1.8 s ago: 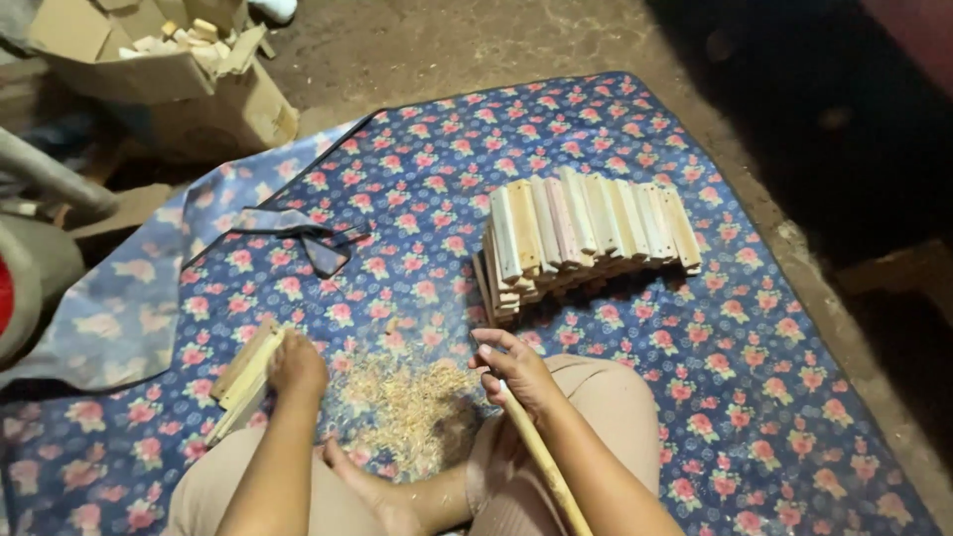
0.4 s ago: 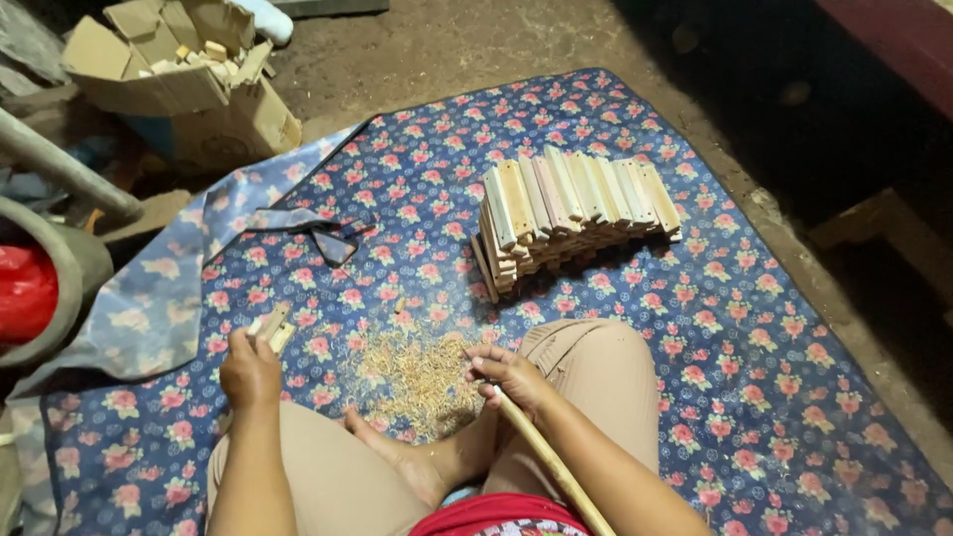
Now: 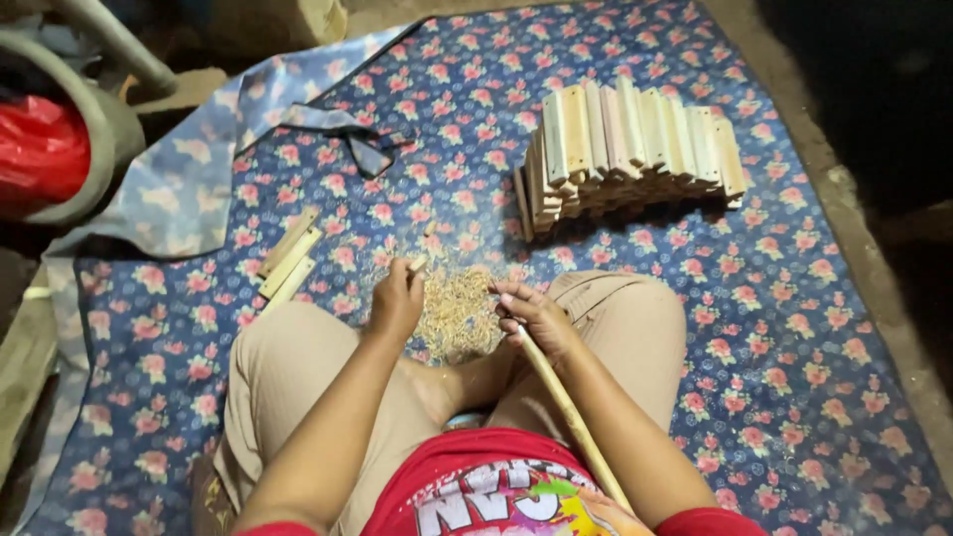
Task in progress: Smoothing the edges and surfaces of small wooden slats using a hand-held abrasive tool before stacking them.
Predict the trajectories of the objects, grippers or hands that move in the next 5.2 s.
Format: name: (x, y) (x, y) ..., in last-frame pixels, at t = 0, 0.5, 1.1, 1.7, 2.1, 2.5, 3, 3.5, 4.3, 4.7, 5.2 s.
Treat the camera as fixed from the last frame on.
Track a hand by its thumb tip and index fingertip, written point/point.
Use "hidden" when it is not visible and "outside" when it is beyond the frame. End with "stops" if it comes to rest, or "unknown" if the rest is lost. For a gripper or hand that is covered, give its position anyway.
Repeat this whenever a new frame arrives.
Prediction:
knife with a long wooden handle: (554, 387) (545, 415) (539, 425) (555, 411) (543, 419) (569, 406) (531, 424) (538, 421) (547, 404) (538, 411) (534, 418)
pale cream wooden slat: (408, 272) (459, 327) (460, 343) (457, 342) (458, 344) (457, 358) (453, 351) (453, 355) (451, 368) (456, 358) (457, 349)
left hand: (420, 278)/(414, 269) (460, 322)/(456, 293) (459, 339)/(461, 306) (470, 337)/(466, 308) (468, 339)/(467, 310) (460, 327)/(470, 318) (459, 324)/(466, 320) (459, 330)/(466, 332) (450, 318)/(451, 312) (467, 318)/(474, 304) (466, 324)/(465, 308)
right hand: (504, 297)/(497, 286) (482, 332)/(480, 294) (475, 344)/(468, 309) (505, 320)/(491, 296) (485, 333)/(474, 308) (530, 310)/(520, 282) (475, 342)/(468, 307) (489, 332)/(477, 308) (503, 316)/(492, 290) (489, 328)/(479, 306) (476, 339)/(471, 303)

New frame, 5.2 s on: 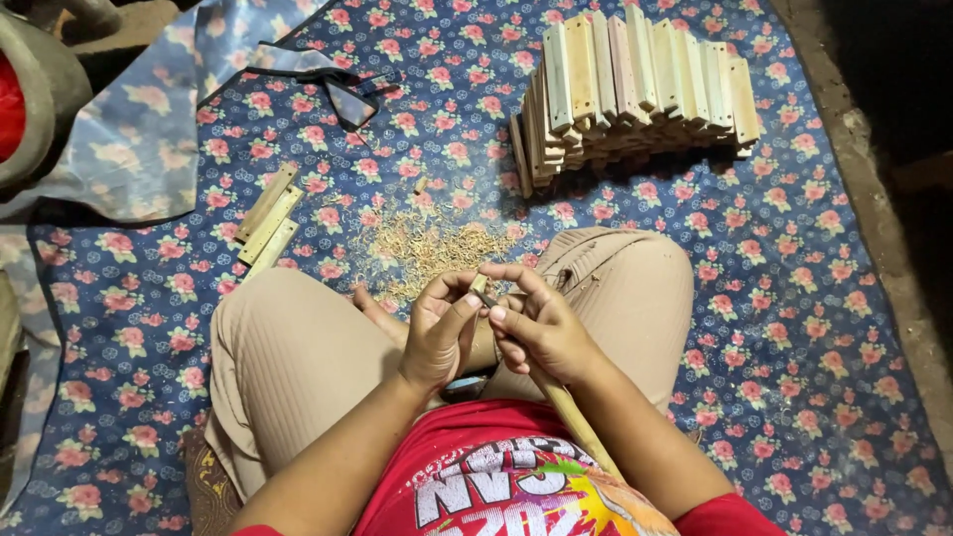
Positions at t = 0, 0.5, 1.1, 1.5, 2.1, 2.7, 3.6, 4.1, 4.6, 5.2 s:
knife with a long wooden handle: (557, 395) (559, 387) (557, 392) (575, 382) (552, 389) (580, 375) (575, 374) (555, 390) (553, 390) (564, 383)
pale cream wooden slat: (471, 320) (469, 321) (470, 321) (468, 340) (464, 320) (471, 347) (477, 353) (469, 304) stops
left hand: (481, 294)/(479, 276) (477, 292)/(475, 277) (480, 300)/(474, 280) (461, 291)/(490, 287) (472, 288)/(482, 296) (487, 329)/(486, 357) (493, 321)/(504, 296) (467, 302)/(472, 267) (470, 301)/(475, 304) (476, 294)/(473, 265)
right hand: (493, 311)/(487, 271) (500, 303)/(486, 269) (499, 306)/(488, 272) (526, 284)/(515, 256) (495, 309)/(482, 276) (529, 275)/(519, 252) (505, 262)/(498, 245) (483, 301)/(482, 261) (481, 303)/(479, 260) (498, 284)/(485, 259)

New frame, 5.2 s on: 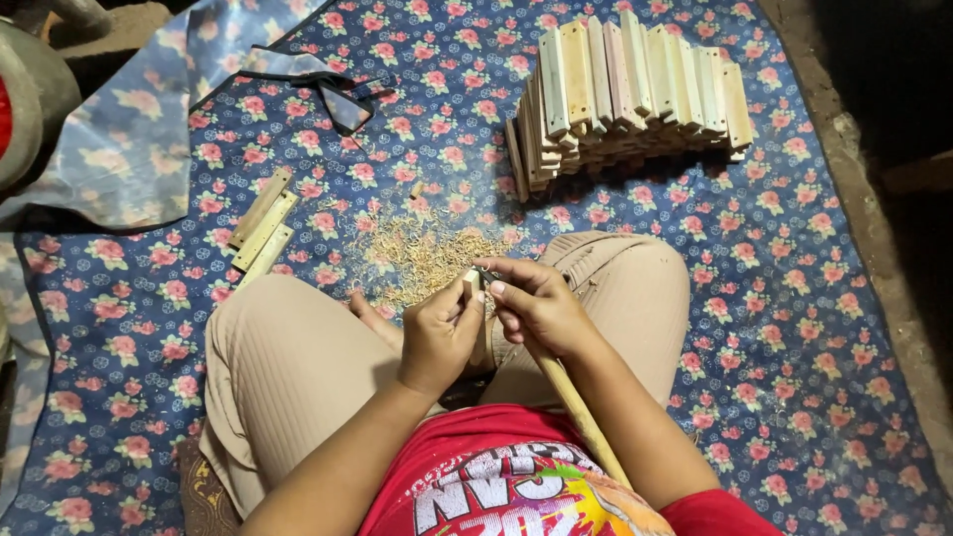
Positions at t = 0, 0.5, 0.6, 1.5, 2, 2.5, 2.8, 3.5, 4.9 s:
pale cream wooden slat: (474, 313) (453, 322) (454, 320) (460, 328) (469, 333) (469, 316) (471, 330) (477, 319) (461, 335)
left hand: (477, 297)/(473, 268) (460, 283)/(465, 279) (462, 283)/(464, 282) (467, 279)/(459, 272) (490, 303)/(471, 287) (471, 289)/(475, 271) (470, 292)/(477, 281) (477, 296)/(480, 275) (449, 288)/(478, 291)
right hand: (498, 287)/(485, 263) (497, 300)/(484, 267) (490, 305)/(477, 271) (501, 294)/(486, 267) (526, 273)/(514, 254) (491, 305)/(483, 260) (495, 305)/(485, 271) (494, 309)/(488, 268) (504, 299)/(495, 268)

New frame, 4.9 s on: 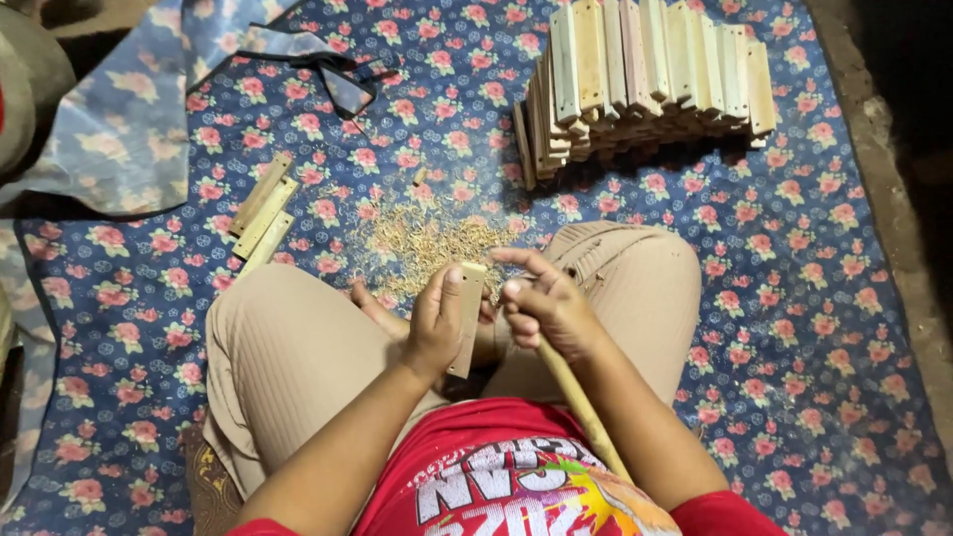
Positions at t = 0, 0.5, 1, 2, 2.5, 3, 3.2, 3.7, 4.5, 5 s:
knife with a long wooden handle: (566, 381) (574, 373) (612, 330) (659, 206) (596, 282) (593, 345) (606, 370) (592, 391) (593, 401) (592, 391)
pale cream wooden slat: (465, 320) (478, 337) (511, 232) (621, 46) stops
brown wooden slat: (261, 192) (261, 192) (261, 192) (261, 192) (261, 192) (289, 181) (283, 157) (488, 301) (505, 308) (499, 310)
left hand: (453, 273)/(482, 277) (461, 286)/(492, 316) (509, 243)/(510, 234) (577, 11)/(564, 2) (316, 196)/(308, 168) (314, 162)/(290, 176) (302, 159)/(286, 157) (479, 282)/(471, 252) (501, 303)/(503, 263) (511, 301)/(506, 267)
right hand: (509, 285)/(500, 253) (523, 273)/(512, 250) (584, 224)/(573, 217) (658, 83)/(646, 81) (547, 201)/(540, 200) (542, 268)/(533, 265) (552, 286)/(536, 281) (532, 297)/(525, 256) (520, 304)/(509, 264) (533, 297)/(516, 264)

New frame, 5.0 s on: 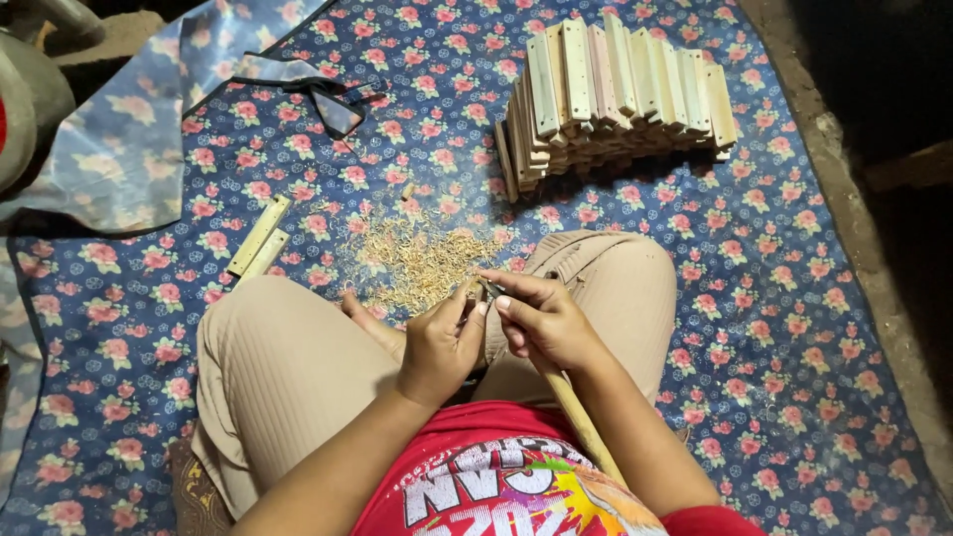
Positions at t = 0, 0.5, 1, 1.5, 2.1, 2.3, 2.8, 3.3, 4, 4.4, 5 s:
knife with a long wooden handle: (563, 392) (595, 378) (544, 398) (563, 392) (568, 395) (563, 401) (548, 419) (549, 402) (553, 393) (543, 396) (556, 386)
brown wooden slat: (472, 316) (448, 329) (451, 320) (459, 335) (458, 358) (454, 336) (453, 333) (450, 339) (450, 336) (437, 340) (455, 354)
left hand: (482, 306)/(477, 275) (451, 293)/(465, 284) (464, 299)/(460, 308) (473, 317)/(475, 325) (482, 344)/(460, 318) (457, 315)/(464, 298) (455, 320)/(458, 304) (455, 313)/(465, 306) (454, 318)/(465, 310) (436, 295)/(462, 306) (465, 320)/(478, 343)
right hand: (506, 304)/(489, 273) (555, 273)/(544, 243) (485, 318)/(473, 285) (513, 301)/(497, 270) (527, 306)/(509, 285) (516, 316)/(497, 282) (476, 339)/(465, 286) (491, 322)/(471, 291) (496, 306)/(477, 280) (489, 315)/(472, 283) (504, 299)/(489, 273)

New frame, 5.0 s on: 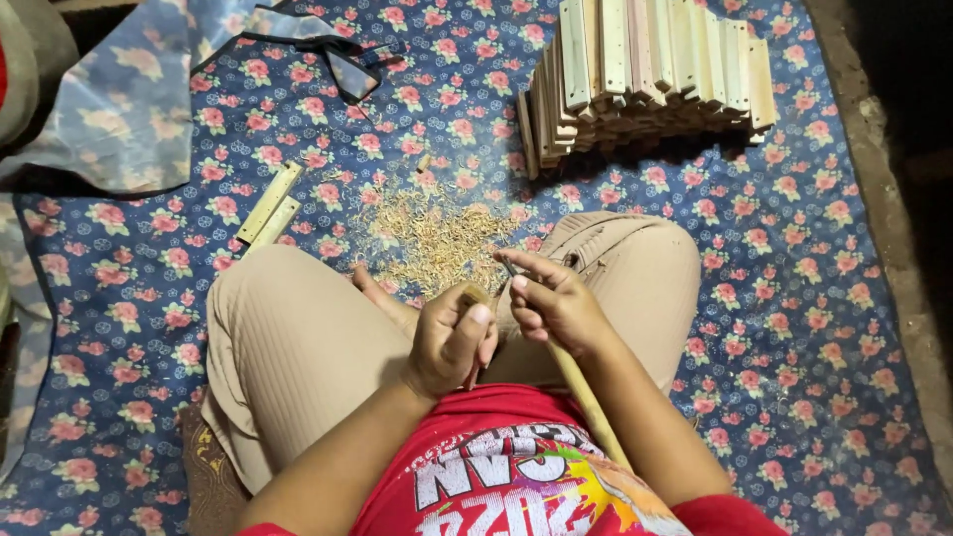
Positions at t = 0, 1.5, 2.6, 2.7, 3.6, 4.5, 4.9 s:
knife with a long wooden handle: (570, 372) (556, 378) (556, 378) (556, 383) (553, 384) (583, 370) (555, 384)
brown wooden slat: (474, 337) (433, 275) (471, 297) (470, 296) (472, 297) (476, 306) (449, 315)
left hand: (482, 301)/(494, 325) (379, 237)/(384, 217) (475, 285)/(473, 255) (471, 292)/(471, 260) (473, 293)/(471, 297) (485, 295)/(483, 264) (463, 278)/(466, 276)
right hand: (521, 281)/(507, 253) (494, 313)/(488, 286) (491, 290)/(487, 245) (484, 296)/(480, 248) (482, 299)/(477, 252) (529, 264)/(518, 241) (498, 293)/(483, 257)

